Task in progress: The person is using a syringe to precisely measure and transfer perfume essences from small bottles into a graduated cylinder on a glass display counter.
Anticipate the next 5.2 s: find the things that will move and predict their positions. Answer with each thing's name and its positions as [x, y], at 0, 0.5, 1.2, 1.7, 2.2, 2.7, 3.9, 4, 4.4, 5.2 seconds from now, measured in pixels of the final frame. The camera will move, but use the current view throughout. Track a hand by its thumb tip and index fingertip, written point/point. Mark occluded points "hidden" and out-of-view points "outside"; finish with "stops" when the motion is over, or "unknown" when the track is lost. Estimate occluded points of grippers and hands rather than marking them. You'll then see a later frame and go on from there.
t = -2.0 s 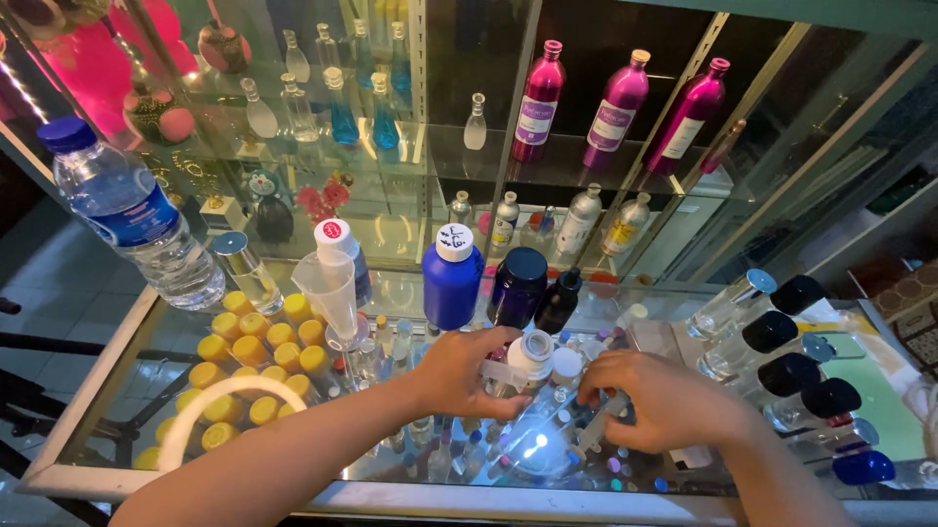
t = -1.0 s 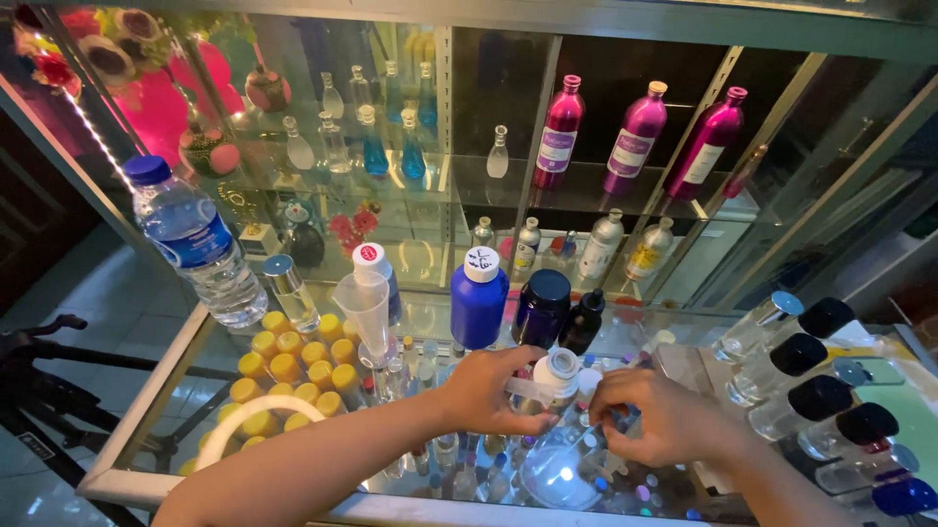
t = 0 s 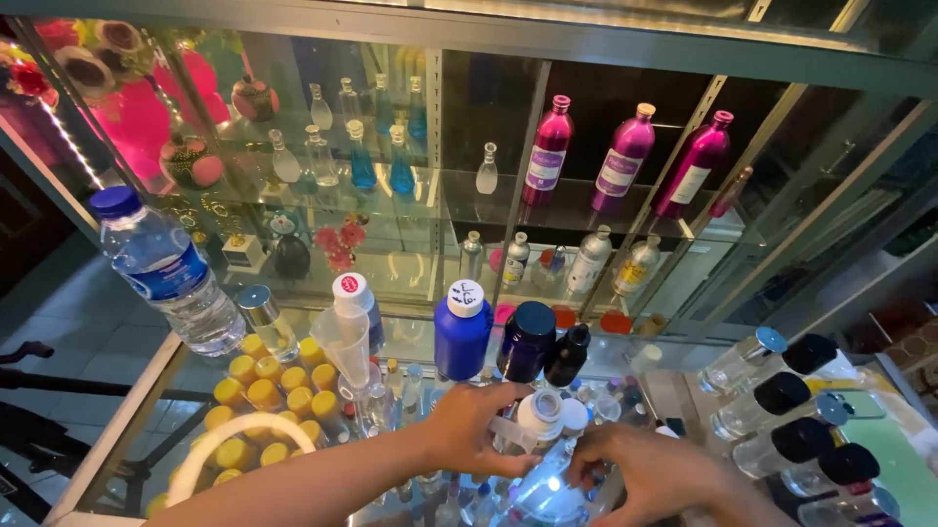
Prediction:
clear plastic syringe: [607, 493] [610, 494] [612, 499] [614, 496] [737, 438] [569, 494] [537, 488] stops
right hand: [583, 521]/[572, 491] [589, 523]/[576, 492] outside/[582, 496] [615, 515]/[594, 499] [712, 455]/[696, 415] [584, 514]/[564, 487] [534, 420]/[538, 388] [533, 418]/[538, 388] [543, 423]/[528, 387] [534, 422]/[532, 402]

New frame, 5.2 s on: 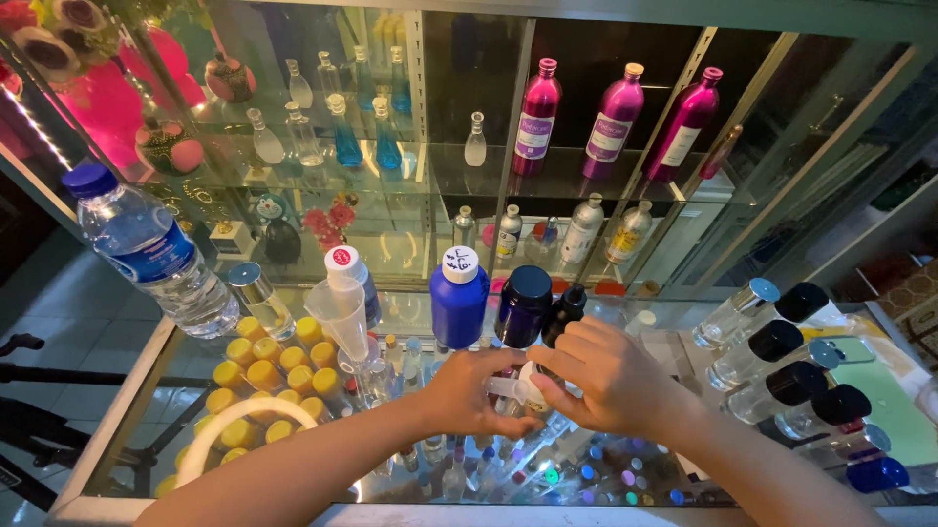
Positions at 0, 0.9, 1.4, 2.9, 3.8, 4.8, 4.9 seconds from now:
left hand: [536, 427]/[540, 365] [531, 424]/[538, 375] [542, 437]/[554, 371] [542, 436]/[542, 375] [532, 427]/[537, 392] stops
right hand: [534, 379]/[531, 360] [544, 384]/[523, 352] [534, 386]/[541, 357] [533, 390]/[536, 356] [545, 390]/[528, 350] stops

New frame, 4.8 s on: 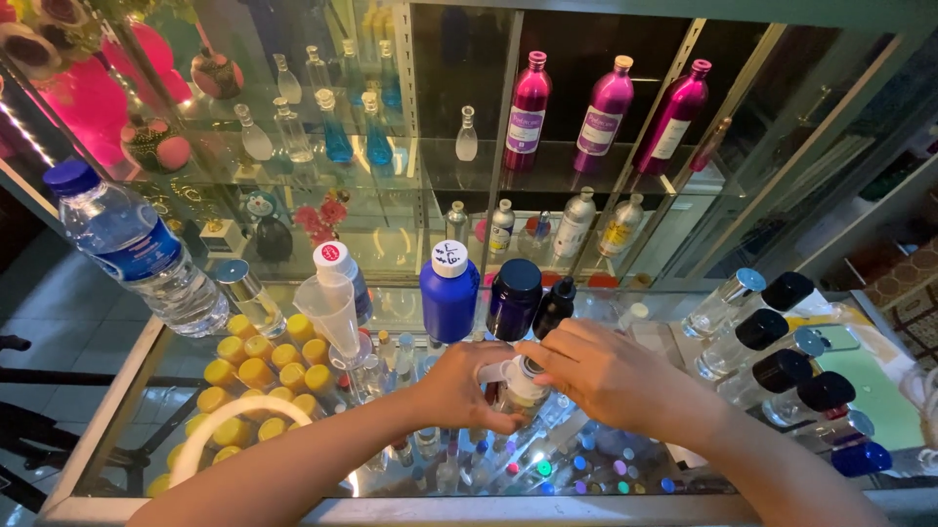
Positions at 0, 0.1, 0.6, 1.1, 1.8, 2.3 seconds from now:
clear plastic syringe: [539, 432] [539, 432] [539, 432] [539, 432] [539, 432] [565, 457]
left hand: [525, 423]/[526, 387] [523, 421]/[524, 387] [521, 420]/[518, 389] [525, 420]/[528, 383] [531, 422]/[537, 369] [532, 428]/[537, 370]
right hand: [540, 383]/[519, 349] [541, 382]/[520, 348] [527, 383]/[517, 351] [536, 362]/[510, 355] [581, 392]/[590, 375] [587, 433]/[563, 419]

